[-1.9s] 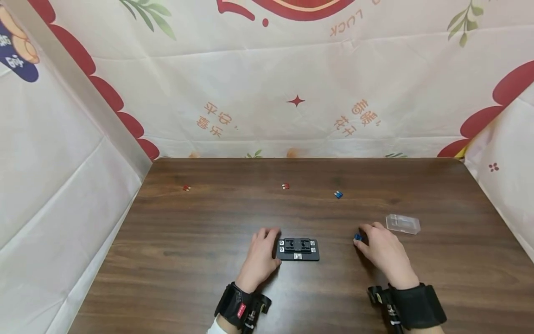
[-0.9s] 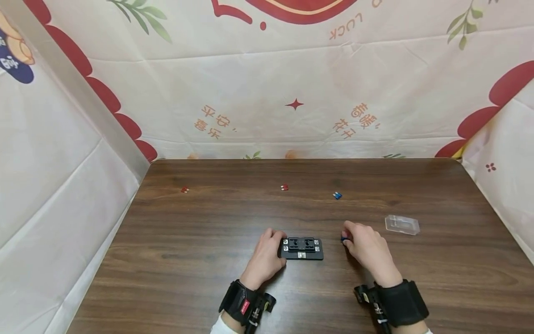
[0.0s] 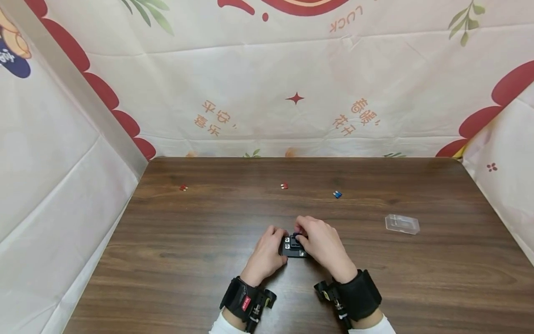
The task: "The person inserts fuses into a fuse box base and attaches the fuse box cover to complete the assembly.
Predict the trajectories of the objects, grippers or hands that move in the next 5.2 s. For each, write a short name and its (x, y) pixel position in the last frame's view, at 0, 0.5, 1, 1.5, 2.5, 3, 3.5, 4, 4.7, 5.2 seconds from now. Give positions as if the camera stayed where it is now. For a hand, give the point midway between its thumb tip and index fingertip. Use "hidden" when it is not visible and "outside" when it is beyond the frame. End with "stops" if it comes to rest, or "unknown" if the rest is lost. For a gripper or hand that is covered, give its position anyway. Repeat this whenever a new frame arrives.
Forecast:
right hand: (306, 236) (305, 239) (305, 237) (306, 238) (304, 238) (305, 239) (325, 239) (337, 231) (348, 215) (347, 206)

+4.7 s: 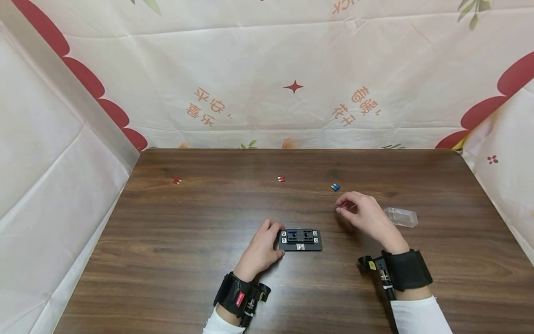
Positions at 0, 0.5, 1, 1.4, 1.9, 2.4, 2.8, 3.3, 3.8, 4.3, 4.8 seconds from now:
small blue blade fuse: (335, 186) (335, 186) (335, 187) (335, 186) (334, 187) (333, 188) (332, 188) (332, 191) (332, 192) (330, 194) (328, 197)
right hand: (346, 208) (346, 199) (342, 191) (341, 188) (339, 190) (339, 189) (340, 189) (339, 191) (339, 194) (338, 196) (336, 199)

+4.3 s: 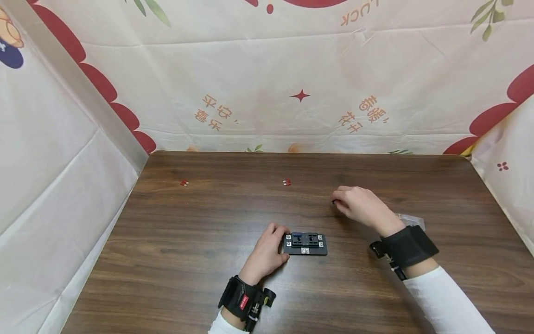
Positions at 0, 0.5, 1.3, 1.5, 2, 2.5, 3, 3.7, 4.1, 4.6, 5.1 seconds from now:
small blue blade fuse: (335, 202) (332, 205) (329, 215) (328, 216) (324, 222) (319, 225) (316, 230) (306, 238) (298, 240) hidden hidden
right hand: (343, 203) (340, 206) (336, 214) (336, 216) (332, 221) (327, 225) (323, 231) (313, 239) (306, 243) (301, 245) (301, 246)

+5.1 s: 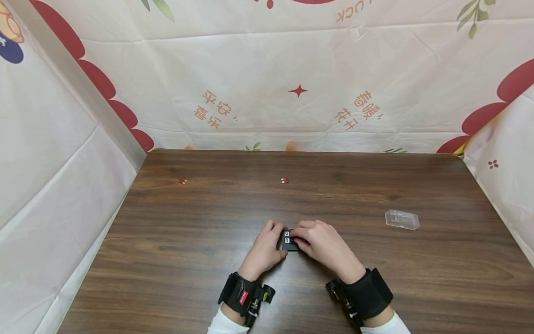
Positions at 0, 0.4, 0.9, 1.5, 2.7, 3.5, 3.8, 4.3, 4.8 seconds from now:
left hand: (296, 241) (296, 241) (296, 240) (298, 239) (288, 238) (261, 213) (245, 202) (217, 189) (193, 181)
right hand: (301, 239) (304, 238) (305, 238) (307, 236) (311, 240) (321, 243) (324, 239) stops

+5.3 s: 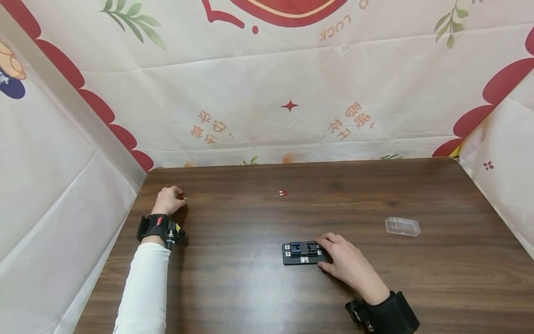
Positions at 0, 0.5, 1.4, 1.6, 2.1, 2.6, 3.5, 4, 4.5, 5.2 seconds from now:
small red blade fuse: (183, 197) (183, 196) (188, 199) (189, 200) (195, 199) (206, 197) (233, 200) (249, 203) (265, 211) (289, 225)
left hand: (191, 197) (191, 198) (194, 201) (196, 201) (203, 198) (213, 197) (241, 201) (257, 204) (274, 212) (297, 225)

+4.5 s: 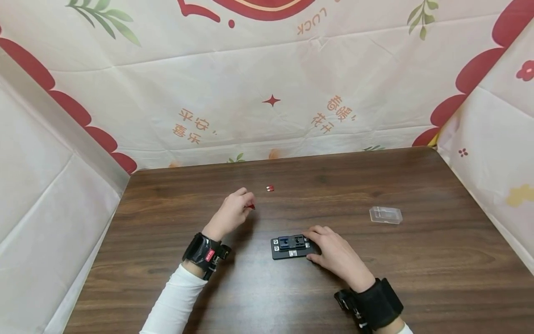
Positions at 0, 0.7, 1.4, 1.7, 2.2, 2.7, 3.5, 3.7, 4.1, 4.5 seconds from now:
small red blade fuse: (252, 207) (276, 220) (295, 230) hidden hidden hidden hidden hidden hidden hidden
left hand: (261, 207) (284, 219) (304, 229) (309, 231) (309, 230) (307, 230) (309, 235) stops

